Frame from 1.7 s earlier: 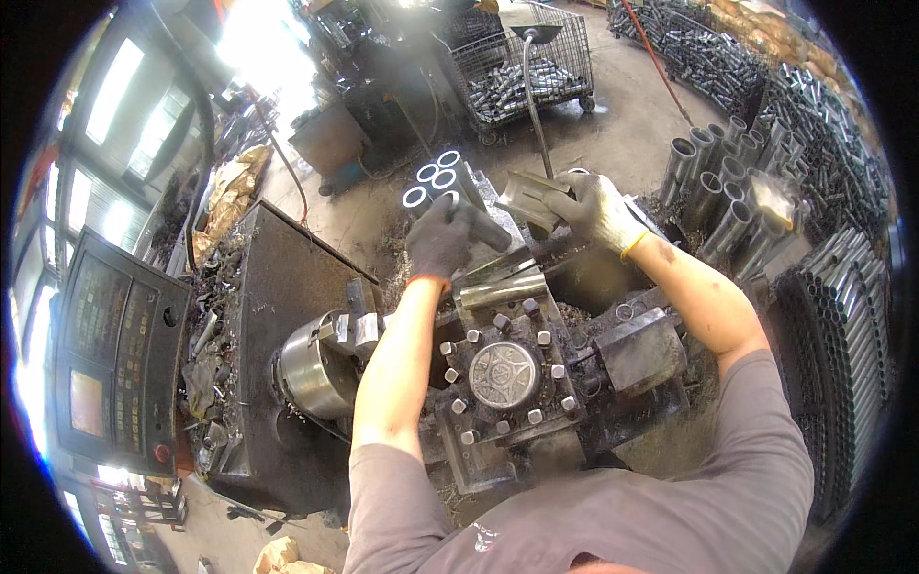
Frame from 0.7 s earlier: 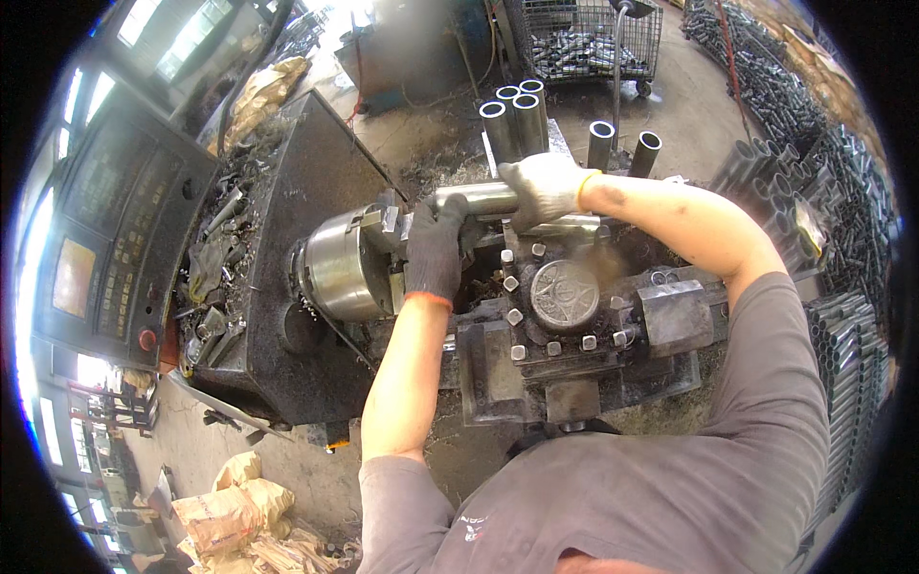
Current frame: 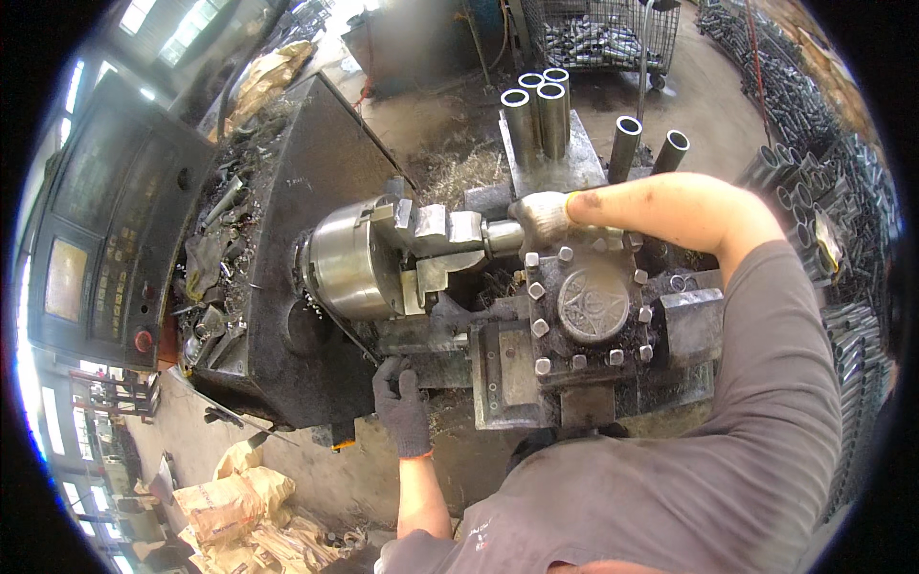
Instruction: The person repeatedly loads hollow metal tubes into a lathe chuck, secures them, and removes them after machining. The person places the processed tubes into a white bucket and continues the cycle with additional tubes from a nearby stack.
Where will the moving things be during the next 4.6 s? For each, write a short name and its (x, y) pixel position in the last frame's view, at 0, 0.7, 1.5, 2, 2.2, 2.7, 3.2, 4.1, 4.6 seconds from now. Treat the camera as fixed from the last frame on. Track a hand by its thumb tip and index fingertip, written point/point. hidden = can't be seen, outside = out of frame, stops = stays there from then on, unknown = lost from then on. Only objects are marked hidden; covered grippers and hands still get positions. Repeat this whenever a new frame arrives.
hollow steel tube: (581, 226) (581, 226) (581, 226) (581, 226) (581, 226) (610, 137) (599, 422) (524, 498) outside
left hand: (408, 374)/(398, 362) (489, 305)/(475, 282) (397, 425)/(391, 418) (324, 455)/(346, 457) (324, 450)/(340, 454) (305, 450)/(304, 451) (169, 279)/(142, 272) (525, 557)/(521, 555) outside
right hand: (526, 258)/(528, 233) (515, 245)/(515, 232) (506, 258)/(516, 247) (530, 251)/(515, 253) (531, 251)/(528, 239) (612, 170)/(608, 135) (583, 428)/(593, 399) (527, 493)/(515, 470) outside

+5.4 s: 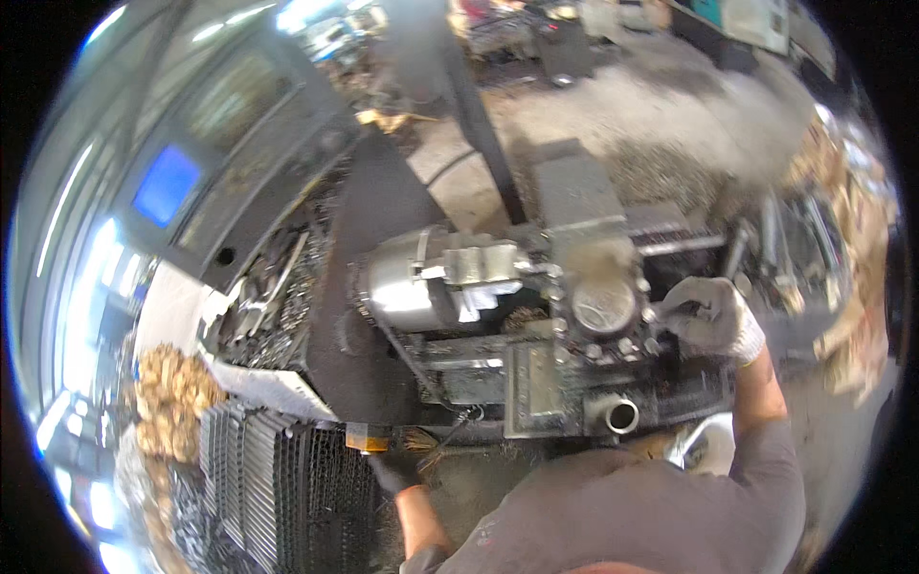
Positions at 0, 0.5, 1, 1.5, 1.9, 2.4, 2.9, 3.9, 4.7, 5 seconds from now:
hollow steel tube: (612, 415) (612, 415) (612, 415) (612, 415) (612, 415) (612, 415) (605, 416) (501, 269) (522, 268) (522, 268)
hollow steel tube: (523, 264) (531, 255) (547, 258) (562, 260) (682, 223) (731, 403) hidden hidden hidden hidden
left hand: (386, 437)/(386, 426) (441, 262)/(426, 230) (538, 269)/(525, 232) (543, 276)/(529, 236) (535, 280)/(530, 233) (625, 243)/(632, 231) (475, 222)/(464, 199) (366, 454)/(374, 445) (330, 193)/(289, 170) (444, 361)/(422, 347)
right hand: (667, 327)/(662, 308) (554, 265)/(551, 250) (541, 276)/(545, 264) (579, 259)/(590, 262) (691, 266)/(695, 238) (719, 443)/(734, 419) (598, 426)/(598, 404) (525, 275)/(507, 248) (631, 414)/(623, 393) (583, 450)/(568, 439)

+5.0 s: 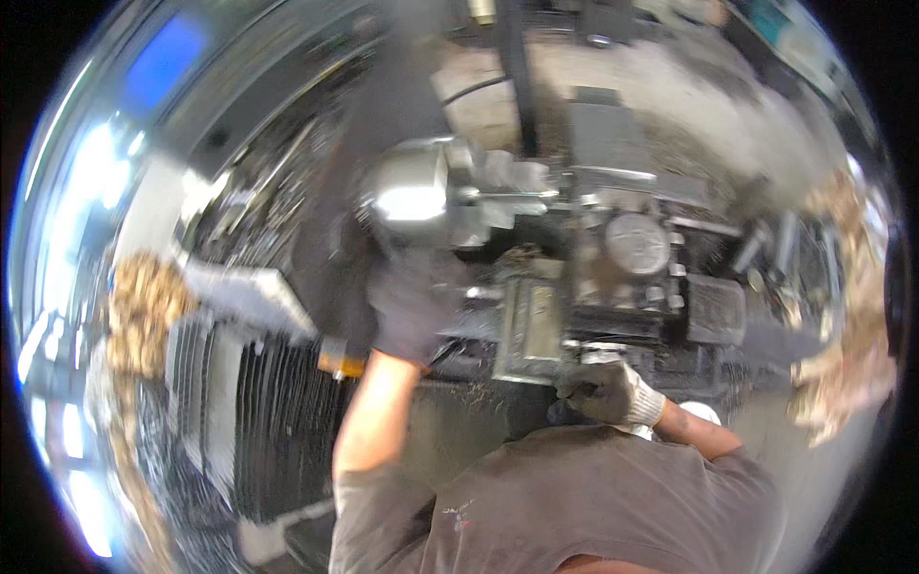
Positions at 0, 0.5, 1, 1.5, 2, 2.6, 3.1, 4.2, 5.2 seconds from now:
hollow steel tube: hidden hidden hidden hidden hidden hidden hidden (234, 496) outside
hollow steel tube: hidden hidden hidden hidden hidden hidden hidden (257, 484) outside
left hand: (439, 281)/(417, 262) outside (542, 537)/(552, 533) outside/(528, 567) outside outside (419, 568)/(423, 565) (345, 550)/(350, 553) outside
right hand: (573, 401)/(560, 386) (479, 418)/(471, 415) (427, 422)/(428, 420) (370, 492)/(375, 491) (401, 493)/(403, 490) (400, 474)/(399, 472) (301, 397)/(300, 399) (247, 475)/(250, 471) outside

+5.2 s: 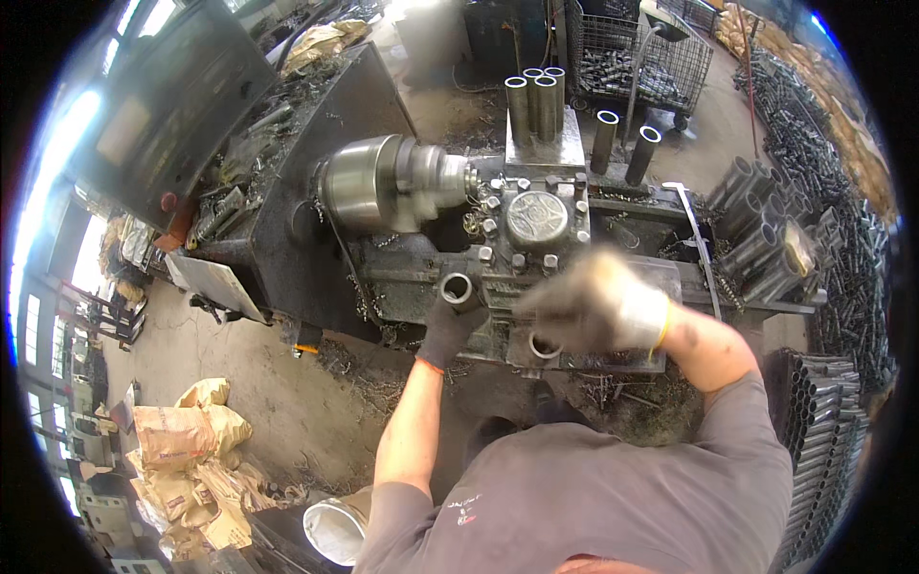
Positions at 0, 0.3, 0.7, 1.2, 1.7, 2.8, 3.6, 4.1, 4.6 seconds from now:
hollow steel tube: (465, 178) (465, 178) (465, 178) (465, 178) (465, 178) (465, 178) (465, 178) (465, 178) (553, 175)
hollow steel tube: (461, 296) (468, 296) (467, 299) (467, 299) (467, 299) hidden (510, 186) (468, 177) (475, 180)
tangle of metal shavings: (475, 212) (475, 212) (475, 206) (473, 45) hidden hidden hidden hidden hidden
left hand: (484, 309)/(479, 298) (475, 330)/(458, 290) (406, 362)/(397, 337) (422, 322)/(413, 298) (486, 187)/(485, 159) (394, 204)/(373, 149) (372, 279)/(365, 264) (288, 368)/(303, 379) (286, 362)/(286, 367)
right hand: (540, 328)/(505, 294) (479, 199)/(491, 181) (502, 184)/(494, 185) (521, 90)/(528, 68) (502, 199)/(502, 198) (475, 291)/(463, 285) (555, 211)/(547, 196) (481, 194)/(476, 184) (577, 194)/(579, 183)

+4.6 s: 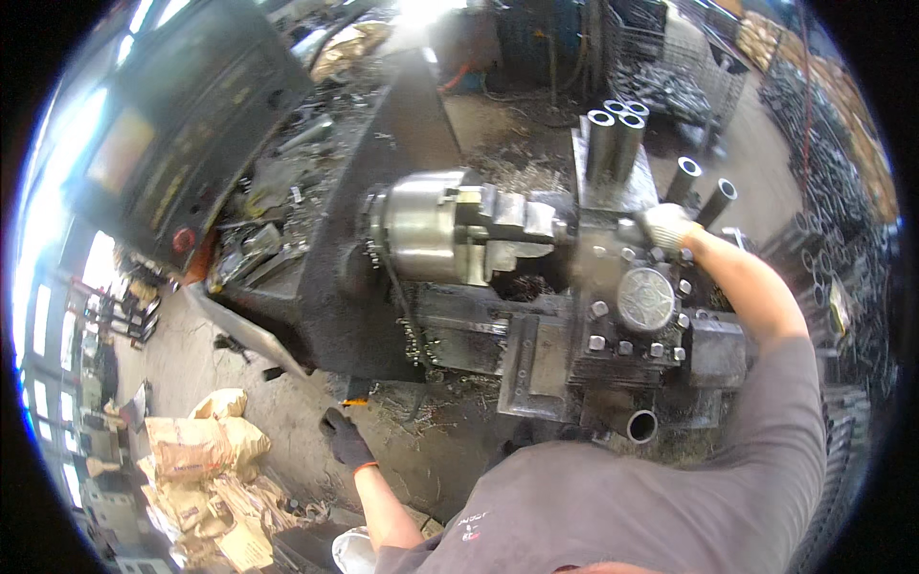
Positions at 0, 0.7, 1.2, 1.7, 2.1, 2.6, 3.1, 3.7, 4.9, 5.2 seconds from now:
hollow steel tube: (629, 224) (766, 435) (561, 503) outside outside outside stops
left hand: (326, 407)/(325, 409) (266, 254)/(228, 231) (547, 498)/(534, 470) outside outside outside outside outside unknown
right hand: (646, 241)/(648, 228) (745, 452)/(755, 405) (539, 526)/(531, 487) outside outside outside outside outside outside outside

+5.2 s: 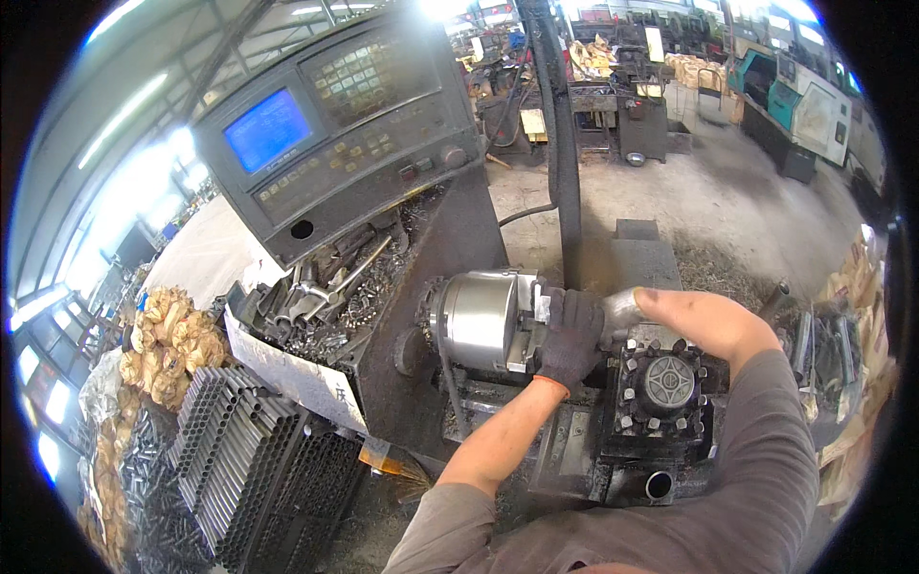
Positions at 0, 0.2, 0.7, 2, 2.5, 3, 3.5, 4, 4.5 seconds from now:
hollow steel tube: (648, 486) (648, 486) (648, 486) (618, 330) (595, 328) (592, 333) (592, 333) hidden hidden
hollow steel tube: hidden (636, 328) (746, 527) hidden hidden hidden hidden hidden hidden
left hand: (596, 342)/(598, 304) (596, 338)/(598, 305) (595, 337)/(593, 302) (365, 464)/(377, 469) (367, 471)/(375, 468) (430, 253)/(394, 218) (492, 418)/(480, 398) outside outside
right hand: (614, 332)/(622, 334) (662, 338)/(663, 327) (729, 535)/(738, 535) (656, 348)/(647, 335) (604, 320)/(600, 291) (683, 451)/(676, 429) (613, 498)/(603, 479) (501, 534)/(492, 529) (459, 523)/(460, 521)

